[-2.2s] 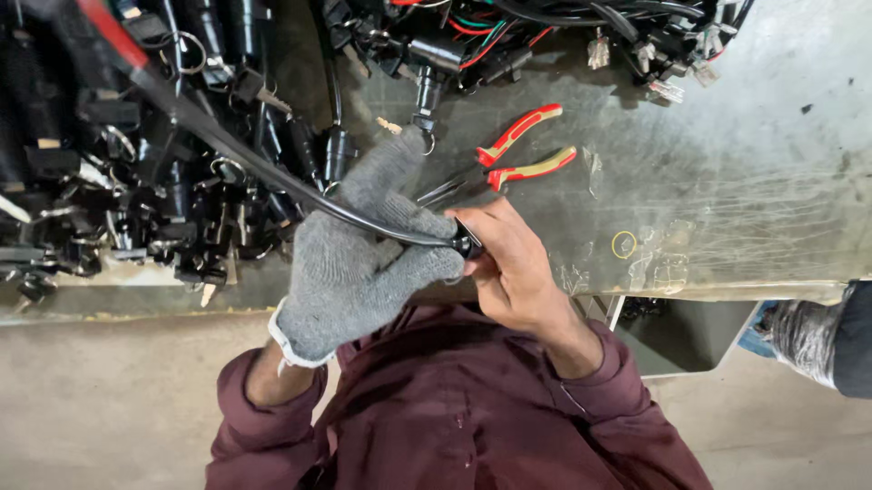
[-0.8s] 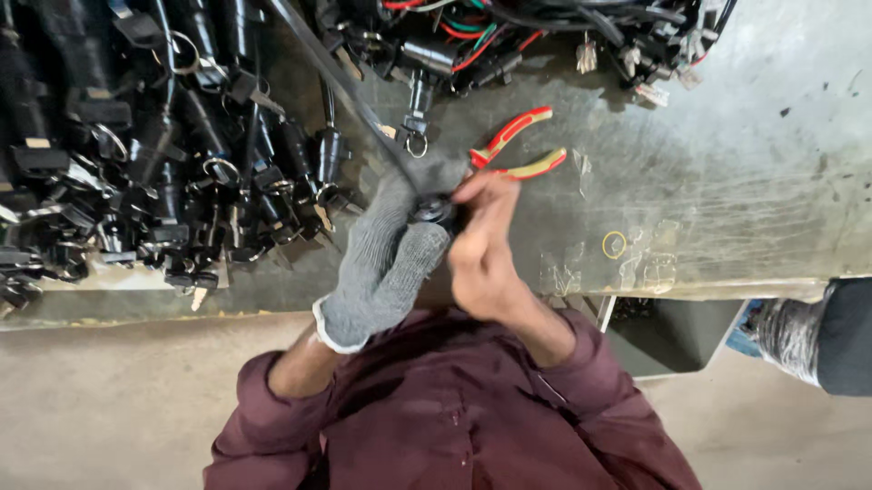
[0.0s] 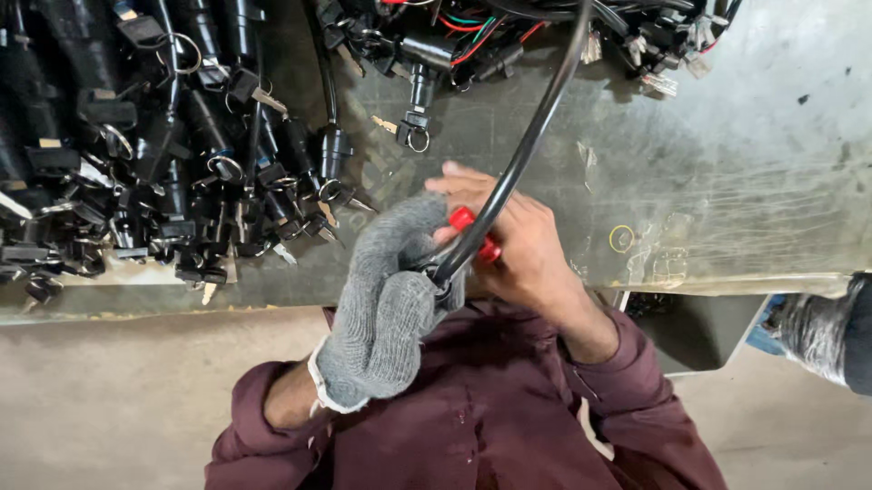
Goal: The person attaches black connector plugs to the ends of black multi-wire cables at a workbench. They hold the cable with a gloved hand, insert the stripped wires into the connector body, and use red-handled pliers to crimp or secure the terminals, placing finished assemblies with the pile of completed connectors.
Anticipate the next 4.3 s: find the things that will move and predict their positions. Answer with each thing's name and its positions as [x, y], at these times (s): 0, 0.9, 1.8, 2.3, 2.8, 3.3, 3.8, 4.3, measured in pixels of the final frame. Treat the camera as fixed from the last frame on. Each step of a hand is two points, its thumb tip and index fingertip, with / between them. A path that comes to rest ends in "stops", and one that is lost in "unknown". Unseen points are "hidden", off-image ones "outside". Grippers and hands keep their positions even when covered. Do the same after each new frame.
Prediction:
red-handled pliers: [471, 234] [480, 248] [466, 258] [478, 200] stops
black key switch with cable: [477, 229] [459, 225] [498, 268] hidden hidden hidden hidden hidden
black key switch with cable: hidden hidden hidden hidden hidden [442, 199] [415, 275] [349, 295]
left hand: [442, 308]/[457, 244] [442, 274]/[416, 213] [456, 355]/[463, 262] [269, 259]/[185, 172] [369, 213]/[325, 134] [398, 273]/[418, 274] [447, 264]/[452, 243] [273, 287]/[310, 272]
right hand: [461, 241]/[472, 219] [458, 252]/[487, 229] [412, 265]/[459, 251] [442, 228]/[481, 147] outside [488, 143]/[505, 109] [418, 318]/[401, 336] [400, 321]/[389, 264]

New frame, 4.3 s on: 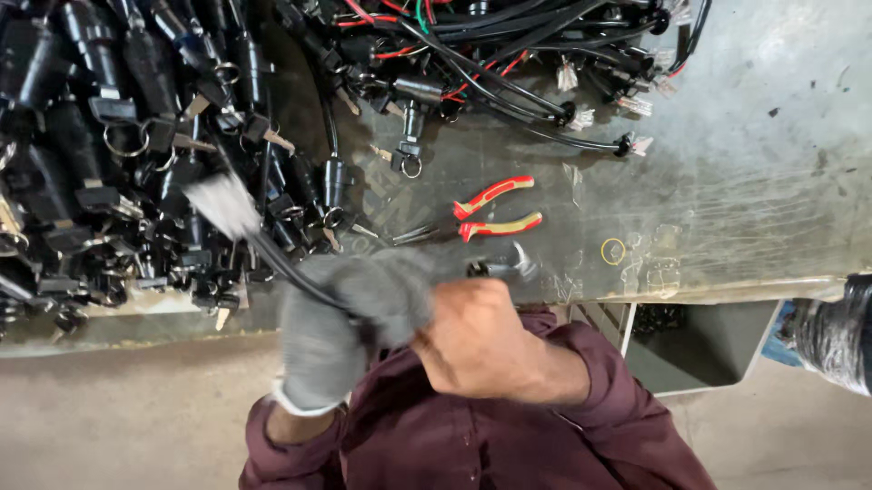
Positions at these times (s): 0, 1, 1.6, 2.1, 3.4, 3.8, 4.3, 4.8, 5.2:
red-handled pliers: [473, 219] [473, 219] [473, 219] [473, 219] [473, 219] [543, 224] [468, 260] [468, 255] [478, 273]
black key switch with cable: [352, 312] [387, 231] [332, 285] [399, 222] [327, 191] [460, 223] [460, 239] [442, 229] [454, 236]
left hand: [281, 303]/[314, 289] [367, 255]/[413, 248] [421, 287]/[391, 261] [438, 278]/[414, 231] [353, 259]/[374, 227] [417, 282]/[444, 240] [388, 315]/[404, 299] [445, 292]/[399, 227] [418, 298]/[416, 244]
right hand: [402, 338]/[389, 283] [481, 207]/[460, 197] [442, 278]/[421, 242] [439, 271]/[434, 259] [429, 270]/[467, 173] [478, 242]/[481, 221] [424, 253]/[467, 231] [455, 267]/[461, 228] [463, 285]/[482, 258]

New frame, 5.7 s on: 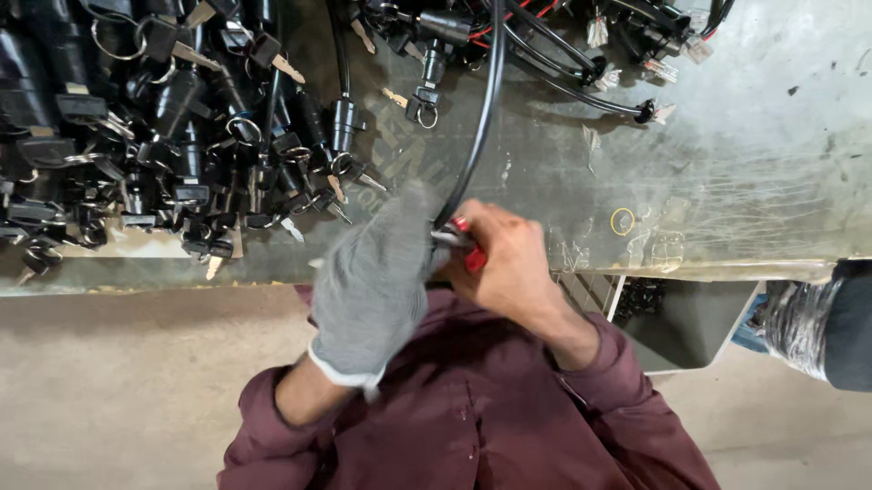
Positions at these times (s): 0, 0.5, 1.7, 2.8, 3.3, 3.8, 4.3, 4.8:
red-handled pliers: [467, 245] [481, 254] [478, 171] stops
black key switch with cable: [459, 188] [479, 239] hidden hidden hidden hidden hidden hidden
black key switch with cable: hidden hidden hidden [496, 216] [383, 339] [476, 290] [493, 235] [381, 250]
left hand: [437, 265]/[414, 192] [450, 315]/[452, 230] unknown
right hand: [436, 260]/[458, 230] [441, 272]/[452, 239] [497, 16]/outside [516, 225]/[475, 219] [412, 361]/[408, 332] [623, 356]/[515, 331] [776, 161]/[691, 119] [463, 252]/[457, 214]

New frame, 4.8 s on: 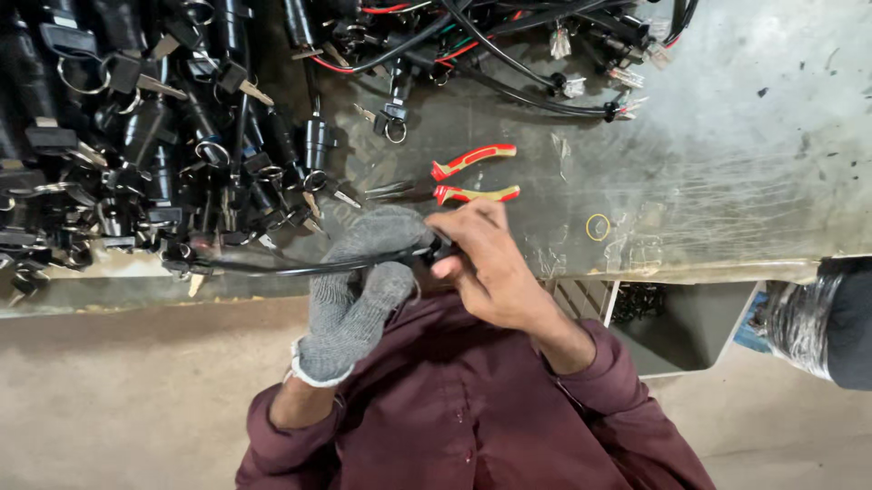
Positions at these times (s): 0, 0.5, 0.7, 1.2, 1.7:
black key switch with cable: [357, 263] [340, 272] [331, 279] [327, 265] [363, 212]
left hand: [408, 272]/[406, 238] [414, 281]/[370, 204] [415, 279]/[390, 215] [406, 262]/[391, 234] [432, 245]/[410, 214]
right hand: [441, 262]/[433, 225] [434, 272]/[414, 233] [430, 275]/[411, 236] [414, 260]/[406, 225] [429, 249]/[422, 251]

